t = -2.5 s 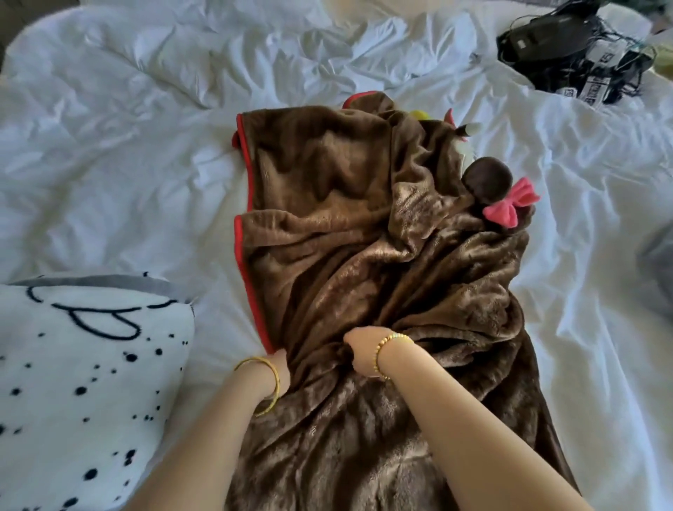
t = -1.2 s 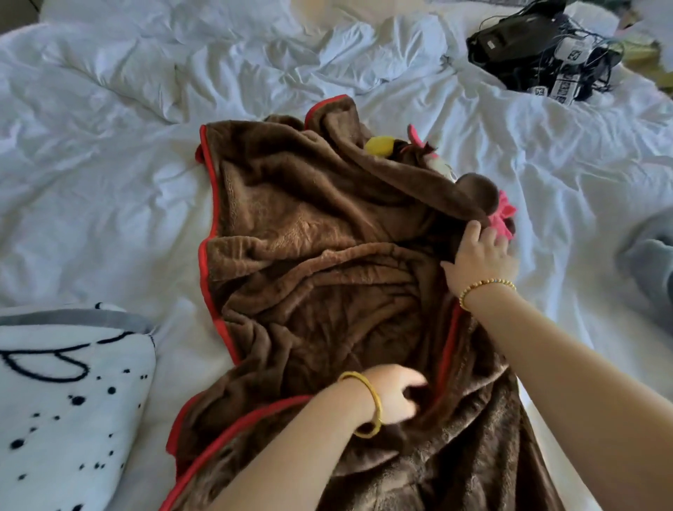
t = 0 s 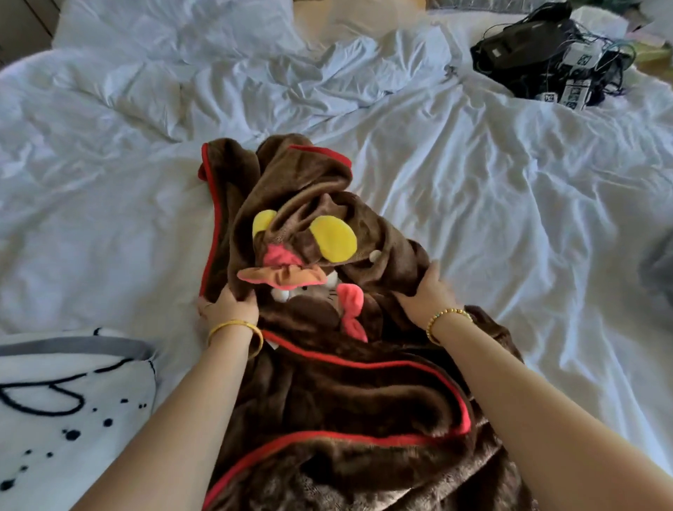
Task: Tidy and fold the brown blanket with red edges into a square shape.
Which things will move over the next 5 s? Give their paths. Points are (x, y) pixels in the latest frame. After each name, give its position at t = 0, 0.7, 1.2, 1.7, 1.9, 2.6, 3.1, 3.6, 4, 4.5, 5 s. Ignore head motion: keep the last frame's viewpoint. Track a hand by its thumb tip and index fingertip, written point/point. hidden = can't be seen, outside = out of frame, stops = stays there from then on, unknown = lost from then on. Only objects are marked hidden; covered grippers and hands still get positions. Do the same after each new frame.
brown blanket with red edges: (336, 353) (377, 424) (367, 416) (356, 373) (348, 362) (373, 365) (347, 338) (339, 330) (357, 336) (400, 377) (389, 418)
left hand: (247, 290)/(235, 284) (346, 402)/(340, 386) (278, 286)/(307, 310) (235, 256)/(239, 256) (241, 266)/(241, 270) (249, 286)/(249, 300) (220, 234)/(221, 245) (233, 218)/(235, 226) (230, 255)/(231, 253) (258, 263)/(245, 266) (264, 273)/(246, 279)
right hand: (390, 288)/(431, 263) (454, 349)/(462, 312) (340, 320)/(298, 316) (327, 230)/(326, 235) (342, 231)/(370, 226) (415, 242)/(428, 205) (280, 225)/(284, 228) (283, 227)/(286, 235) (337, 212)/(344, 229) (462, 259)/(479, 236) (457, 316)/(462, 306)

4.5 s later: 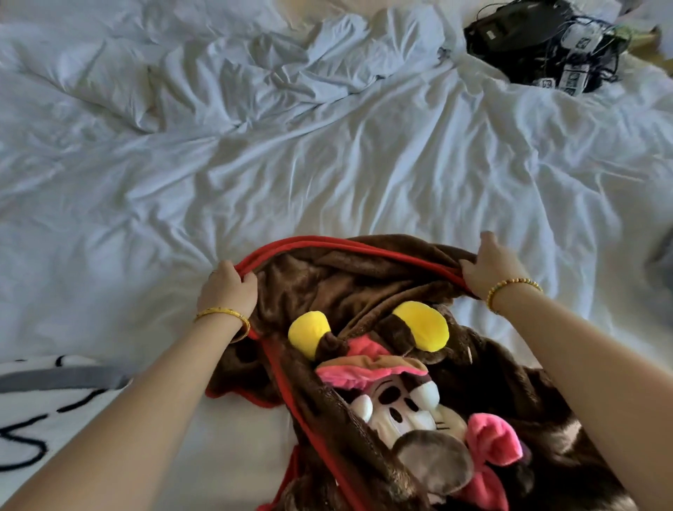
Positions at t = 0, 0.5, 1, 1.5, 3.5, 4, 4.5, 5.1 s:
brown blanket with red edges: (405, 390) (395, 436) outside hidden hidden (442, 392) (421, 488) (405, 250)
left hand: (245, 271)/(231, 273) (253, 284)/(233, 291) (135, 378)/(143, 310) unknown
right hand: (466, 260)/(483, 234) (462, 322)/(466, 309) (496, 361)/(466, 350) unknown

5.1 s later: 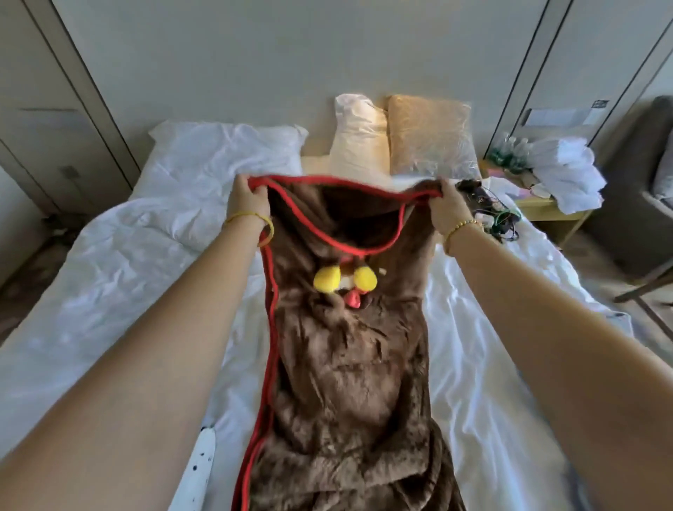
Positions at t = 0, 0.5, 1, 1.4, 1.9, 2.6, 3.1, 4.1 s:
brown blanket with red edges: (347, 363) (344, 421) (352, 377) (353, 457) (356, 503) outside outside outside
left hand: (257, 187)/(255, 181) (285, 345)/(286, 352) (269, 253)/(269, 248) (262, 422)/(264, 412) outside outside outside outside
right hand: (436, 200)/(435, 178) (412, 342)/(410, 354) (442, 266)/(443, 239) (442, 431)/(441, 411) outside outside outside outside

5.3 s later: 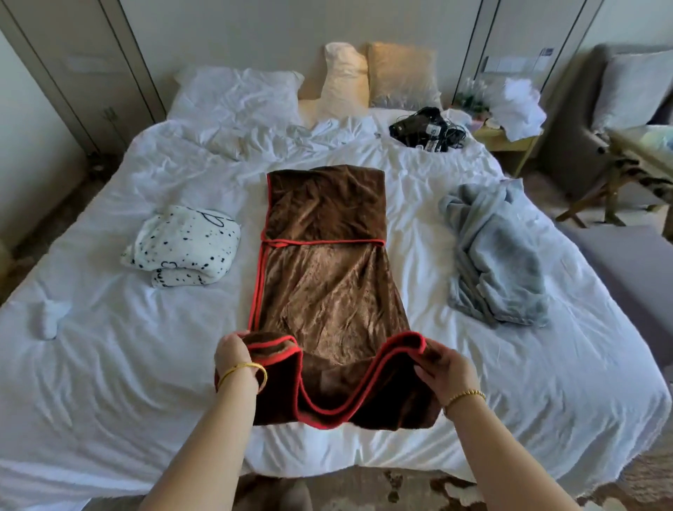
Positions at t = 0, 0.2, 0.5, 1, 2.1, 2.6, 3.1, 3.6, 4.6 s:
brown blanket with red edges: (326, 306) (326, 289) (327, 282) (331, 272) (330, 257) (328, 245) (328, 245) (330, 226) (326, 233)
left hand: (247, 344)/(256, 336) (244, 302)/(249, 286) (252, 260)/(255, 270) (252, 248)/(257, 258) (300, 244)/(297, 247) (304, 224)/(302, 222) (306, 191)/(304, 175) (303, 200)/(296, 180) (299, 187)/(292, 180)
right hand: (430, 354)/(420, 343) (407, 300)/(405, 290) (402, 263)/(398, 260) (403, 250)/(401, 253) (353, 247)/(361, 241) (349, 231)/(354, 222) (344, 182)/(348, 166) (350, 188)/(354, 186) (368, 194)/(368, 190)

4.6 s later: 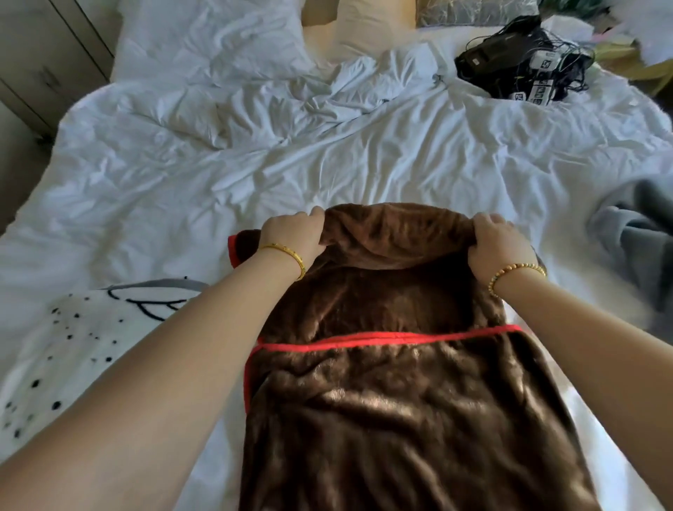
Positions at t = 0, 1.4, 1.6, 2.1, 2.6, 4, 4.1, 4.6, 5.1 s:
brown blanket with red edges: (394, 353) outside outside outside (402, 486) (395, 474) (400, 472) (413, 485) (407, 495)
left hand: (325, 235)/(309, 221) outside outside outside/(404, 494) (469, 387)/(469, 349) (463, 336)/(452, 332) (456, 339)/(441, 334) (370, 373)/(354, 345) (255, 383)/(241, 385)
right hand: (479, 244)/(475, 232) outside outside (565, 485)/(555, 463) (514, 378)/(509, 373) (515, 340)/(511, 348) (538, 337)/(525, 340) (515, 357)/(529, 337) (417, 402)/(418, 364)

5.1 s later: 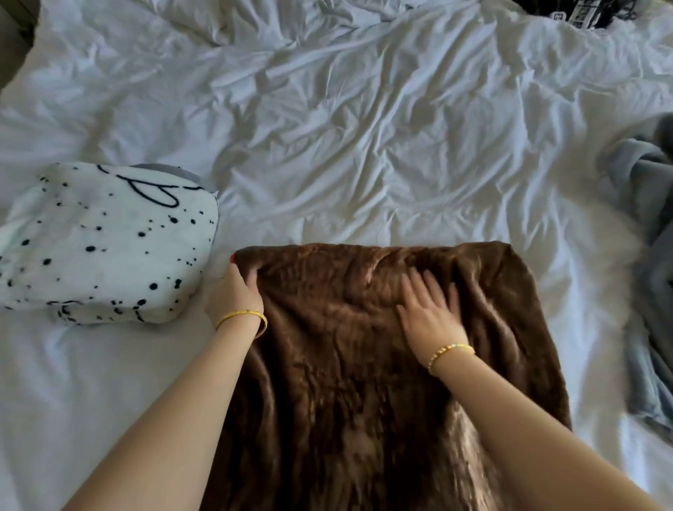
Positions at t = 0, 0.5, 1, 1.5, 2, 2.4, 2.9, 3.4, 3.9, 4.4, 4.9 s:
brown blanket with red edges: (379, 379) (375, 386) (385, 377) (379, 297) (368, 295) (361, 326) (359, 315) (364, 314) (355, 313) stops
left hand: (245, 269)/(232, 273) (331, 319)/(317, 284) (353, 285)/(333, 241) (304, 182)/(295, 162) (297, 294)/(294, 266) (314, 382)/(292, 359) (378, 313)/(366, 269) (377, 305)/(364, 266) (374, 305)/(365, 267) (379, 308)/(368, 268) (378, 310)/(368, 270)
right hand: (400, 302)/(405, 271) (435, 328)/(444, 297) (408, 282)/(424, 251) (475, 188)/(473, 162) (458, 321)/(466, 290) (421, 377)/(442, 373) (466, 286)/(480, 263) (543, 222)/(528, 248) (537, 268)/(527, 275) (483, 260)/(492, 264) (506, 253)/(499, 275)

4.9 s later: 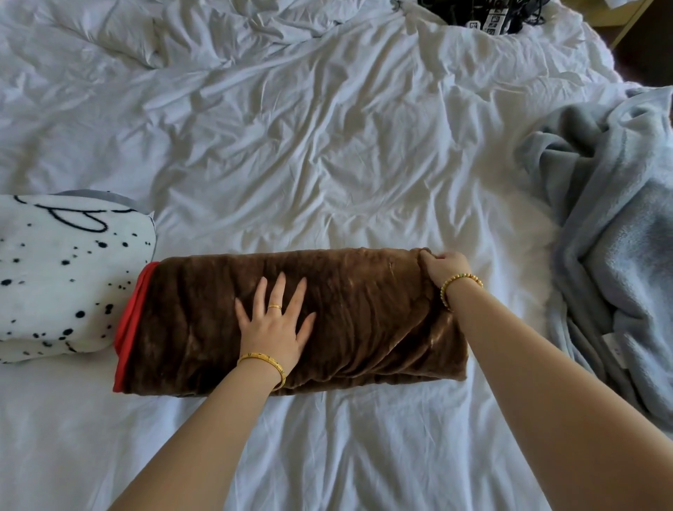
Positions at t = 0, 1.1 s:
left hand: (311, 313)/(300, 276) (268, 298)/(263, 270)
right hand: (431, 247)/(426, 268) (292, 297)/(289, 265)

